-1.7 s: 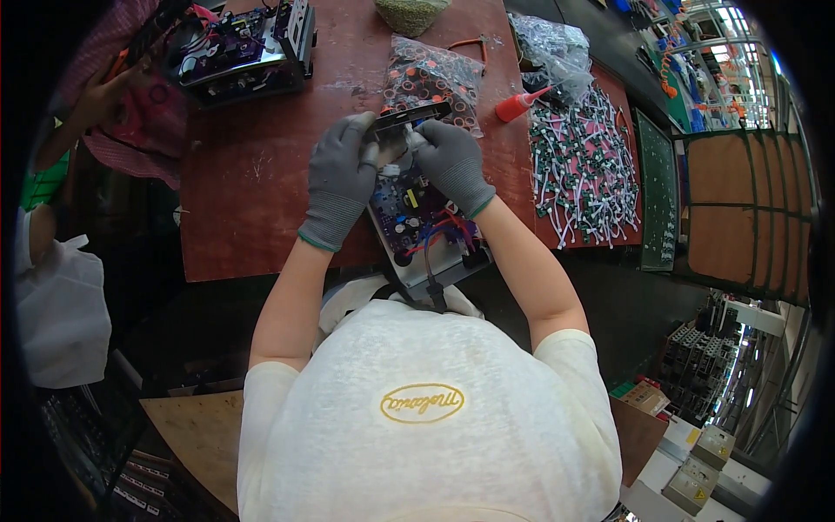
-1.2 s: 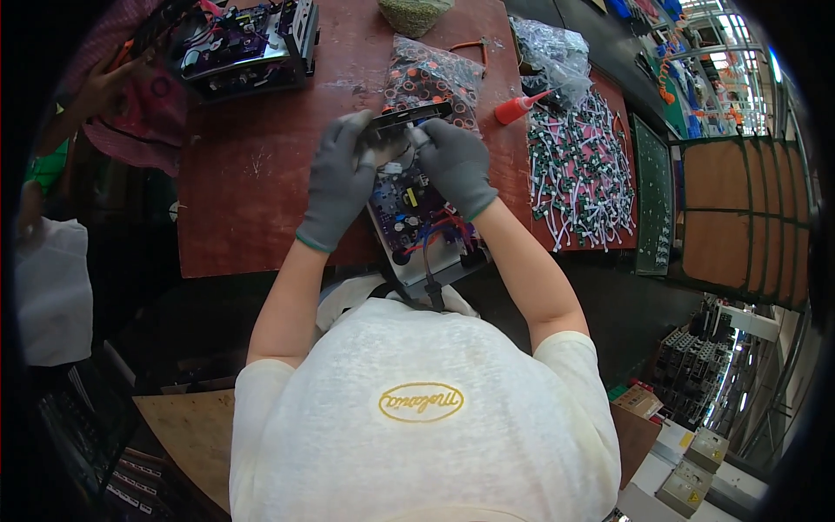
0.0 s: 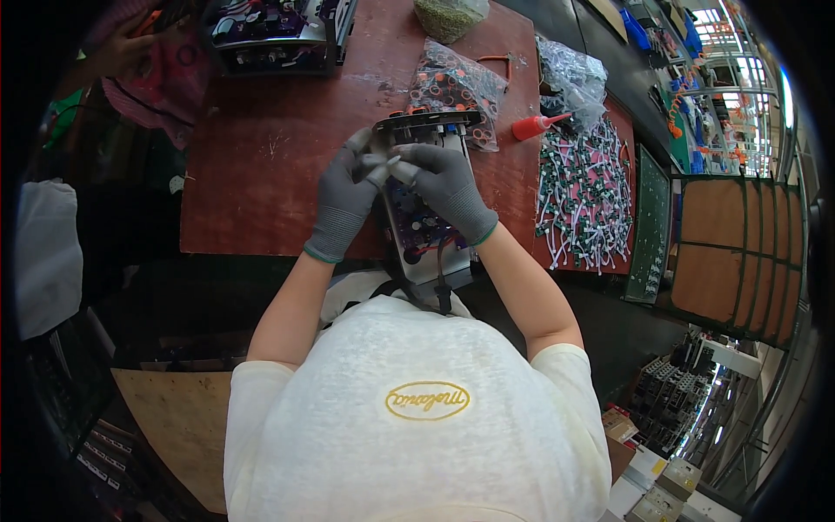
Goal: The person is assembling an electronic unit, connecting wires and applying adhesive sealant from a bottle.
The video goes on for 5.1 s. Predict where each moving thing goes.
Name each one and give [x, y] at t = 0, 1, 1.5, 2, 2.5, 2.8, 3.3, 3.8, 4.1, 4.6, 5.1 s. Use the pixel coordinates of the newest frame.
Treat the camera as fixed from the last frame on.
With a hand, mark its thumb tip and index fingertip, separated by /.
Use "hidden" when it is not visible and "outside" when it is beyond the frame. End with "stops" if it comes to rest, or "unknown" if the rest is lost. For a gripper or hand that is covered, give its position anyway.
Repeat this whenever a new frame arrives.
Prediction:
left hand: [382, 167]/[372, 137] [374, 150]/[357, 109] [380, 148]/[374, 106] [381, 153]/[378, 109] [380, 152]/[379, 108] [385, 153]/[384, 110] [394, 152]/[385, 117] [395, 149]/[379, 118] [434, 173]/[423, 159] [415, 158]/[406, 153] [418, 164]/[404, 162]
right hand: [395, 166]/[394, 152] [393, 160]/[411, 162] [399, 162]/[416, 160] [406, 162]/[420, 161] [407, 158]/[422, 158] [401, 155]/[417, 160] [450, 126]/[463, 136] [465, 148]/[467, 143] [449, 146]/[455, 147] [442, 152]/[448, 158] [451, 160]/[458, 157]

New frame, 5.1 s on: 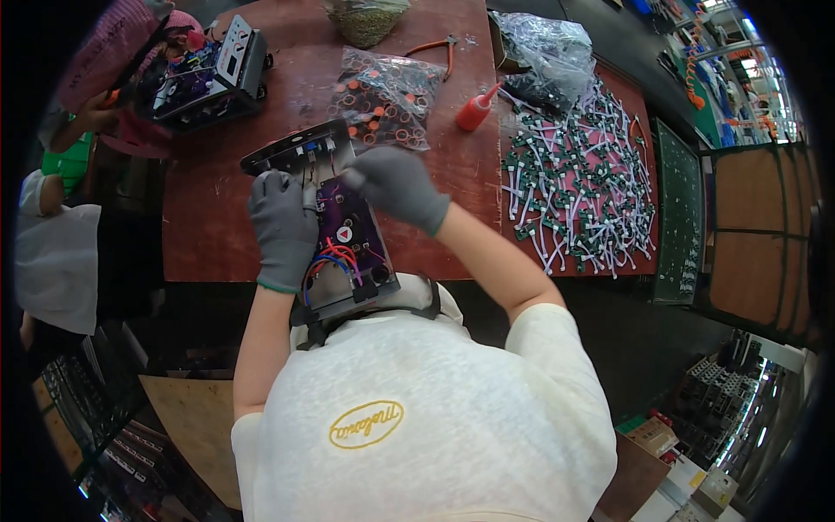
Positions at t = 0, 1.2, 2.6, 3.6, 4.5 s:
red adhesive squeeze bottle: [474, 112] [658, 226] [343, 95] [322, 94] [323, 92]
right hand: [353, 173]/[365, 167] [638, 195]/[669, 189] [308, 110]/[349, 65] [298, 106]/[321, 66] [291, 111]/[333, 62]

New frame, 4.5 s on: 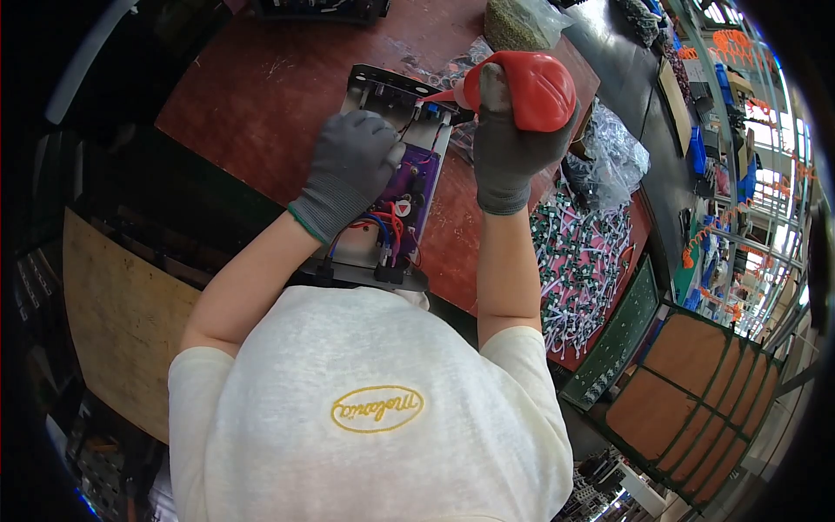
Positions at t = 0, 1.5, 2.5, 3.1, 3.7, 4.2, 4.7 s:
open metal electronic unit with purple circuit board: hidden [384, 180] [385, 181] [374, 175] [319, 173] [311, 175] [309, 178]
red adhesive squeeze bottle: [515, 89] [486, 141] [534, 169] [538, 177] [479, 108] [449, 86] [449, 83]
right hand: [468, 73]/[534, 70] [434, 127]/[491, 117] [523, 150]/[537, 149] [567, 174]/[543, 173] [466, 90]/[479, 85] [412, 65]/[458, 60] [399, 62]/[459, 57]

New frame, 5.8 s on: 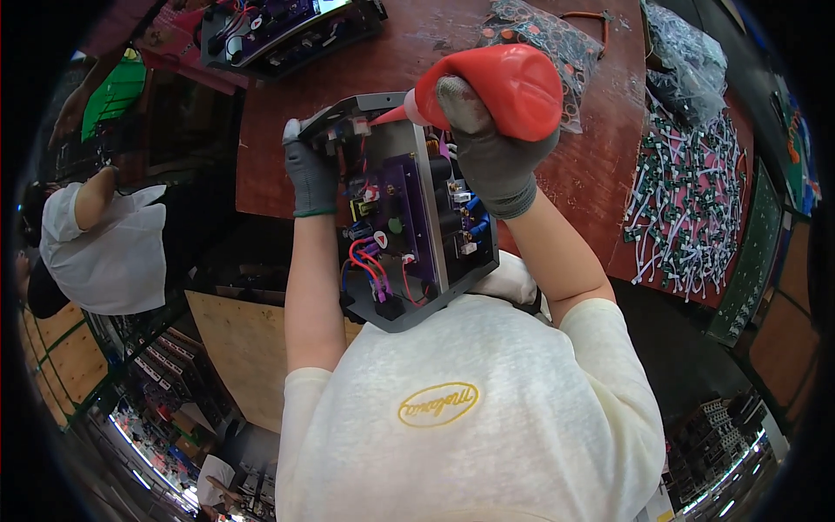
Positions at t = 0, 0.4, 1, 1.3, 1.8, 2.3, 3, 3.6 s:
open metal electronic unit with purple circuit board: [403, 207] [408, 200] [454, 188] [452, 188] [457, 189] [461, 197] [570, 225] [621, 234]
red adhesive squeeze bottle: [489, 94] [550, 71] [631, 105] [618, 88] [628, 104] stops
left hand: [289, 121]/[311, 113] [292, 117]/[329, 104] [356, 77]/[381, 83] [353, 80]/[377, 80] [367, 106]/[370, 81] [370, 99]/[371, 80] [517, 85]/[506, 76] [573, 130]/[574, 112]
right hand: [421, 93]/[473, 58] [576, 47]/[546, 53] [625, 100]/[624, 93] [609, 90]/[605, 83] [552, 193]/[547, 164] [490, 304]/[485, 288] [596, 319]/[598, 314] [638, 330]/[639, 320]

